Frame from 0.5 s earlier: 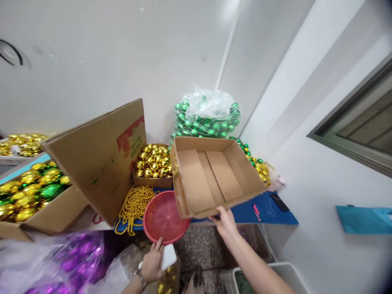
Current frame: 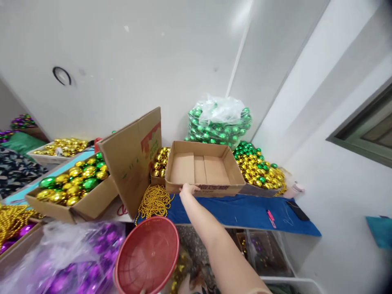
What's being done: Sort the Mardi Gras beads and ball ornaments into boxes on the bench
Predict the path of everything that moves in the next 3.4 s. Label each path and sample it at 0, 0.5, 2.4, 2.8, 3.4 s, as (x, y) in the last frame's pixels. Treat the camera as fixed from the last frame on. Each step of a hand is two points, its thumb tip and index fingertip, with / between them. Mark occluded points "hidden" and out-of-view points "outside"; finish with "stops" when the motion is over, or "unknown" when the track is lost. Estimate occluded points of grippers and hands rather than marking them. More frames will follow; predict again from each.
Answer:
red plastic basket: (165, 235) (143, 264) hidden outside (149, 260)
empty shallow cardboard box: (203, 169) (202, 169) (212, 221) (214, 221) (217, 221)
white rectangular power bank: (172, 280) outside hidden outside outside
right hand: (188, 183)/(195, 186) (186, 182)/(188, 187) (209, 256)/(210, 262) (208, 256)/(206, 265) (181, 257)/(177, 249)

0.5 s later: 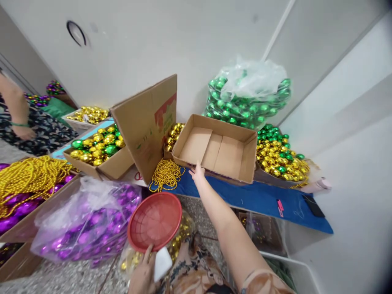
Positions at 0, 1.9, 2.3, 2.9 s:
red plastic basket: (154, 221) hidden (141, 241) (158, 220)
empty shallow cardboard box: (216, 149) (217, 199) (220, 200) (224, 201)
white rectangular power bank: (162, 264) hidden outside (157, 276)
right hand: (197, 161)/(199, 165) (211, 227)/(211, 231) (210, 227)/(207, 232) (186, 225)/(183, 217)

